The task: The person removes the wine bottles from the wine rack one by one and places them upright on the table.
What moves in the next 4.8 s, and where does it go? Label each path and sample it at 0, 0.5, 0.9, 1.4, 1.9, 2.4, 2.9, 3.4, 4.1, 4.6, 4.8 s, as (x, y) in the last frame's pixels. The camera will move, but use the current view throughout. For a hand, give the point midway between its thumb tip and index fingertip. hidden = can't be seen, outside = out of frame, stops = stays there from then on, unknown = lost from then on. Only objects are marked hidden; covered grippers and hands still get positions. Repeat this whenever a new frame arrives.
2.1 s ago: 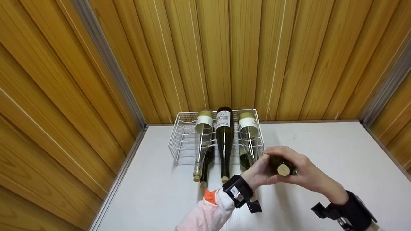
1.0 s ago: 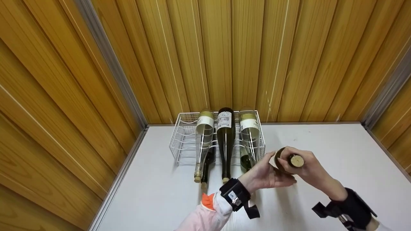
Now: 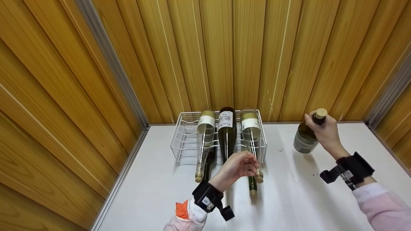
broad-shouldered dark olive wine bottle: (309, 133) (309, 128) (309, 129) (309, 129) (310, 128) (310, 124) (312, 123) stops
left hand: (258, 160) (255, 163) (253, 165) (254, 166) (253, 166) (252, 166) (251, 166) (249, 166) (249, 166) (243, 165) (237, 159)
right hand: (312, 120) (314, 112) (315, 111) (317, 111) (316, 107) (315, 101) (320, 99) (323, 97) (303, 96) (275, 136) (278, 145)

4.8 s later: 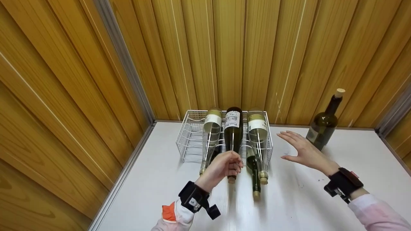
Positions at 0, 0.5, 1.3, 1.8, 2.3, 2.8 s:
left hand: (242, 160) (218, 133) (209, 133) (216, 139) stops
right hand: (284, 148) (288, 159) (290, 161) (289, 163) stops

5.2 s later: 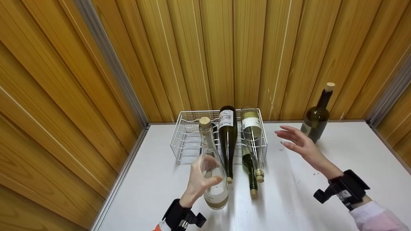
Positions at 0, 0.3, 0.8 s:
clear wine bottle with white and gold label: (213, 168) (211, 167) (220, 147)
left hand: (222, 172) (222, 170) (225, 153)

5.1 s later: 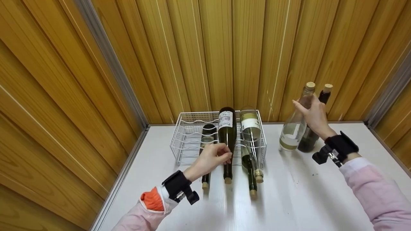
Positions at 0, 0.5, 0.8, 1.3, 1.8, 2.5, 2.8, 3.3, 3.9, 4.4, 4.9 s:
left hand: (235, 158) (230, 160) (229, 160) (229, 161) (230, 162) (231, 162) (229, 161) (223, 151) (220, 132) (229, 128) (232, 131)
right hand: (302, 101) (299, 101) (299, 103) (298, 102) (299, 102) (307, 87) (295, 103) (283, 139) (284, 157) (289, 163) (291, 165)

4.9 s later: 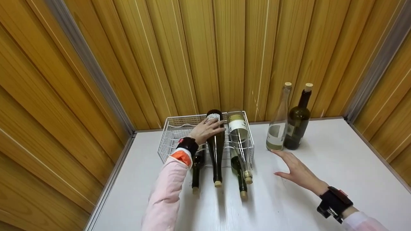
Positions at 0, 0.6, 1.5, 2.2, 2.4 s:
tall tapered dark wine bottle with white picture label: (216, 140) (216, 140) (208, 127) (206, 113) (203, 118)
left hand: (220, 133) (220, 136) (206, 124) (208, 125) (211, 127)

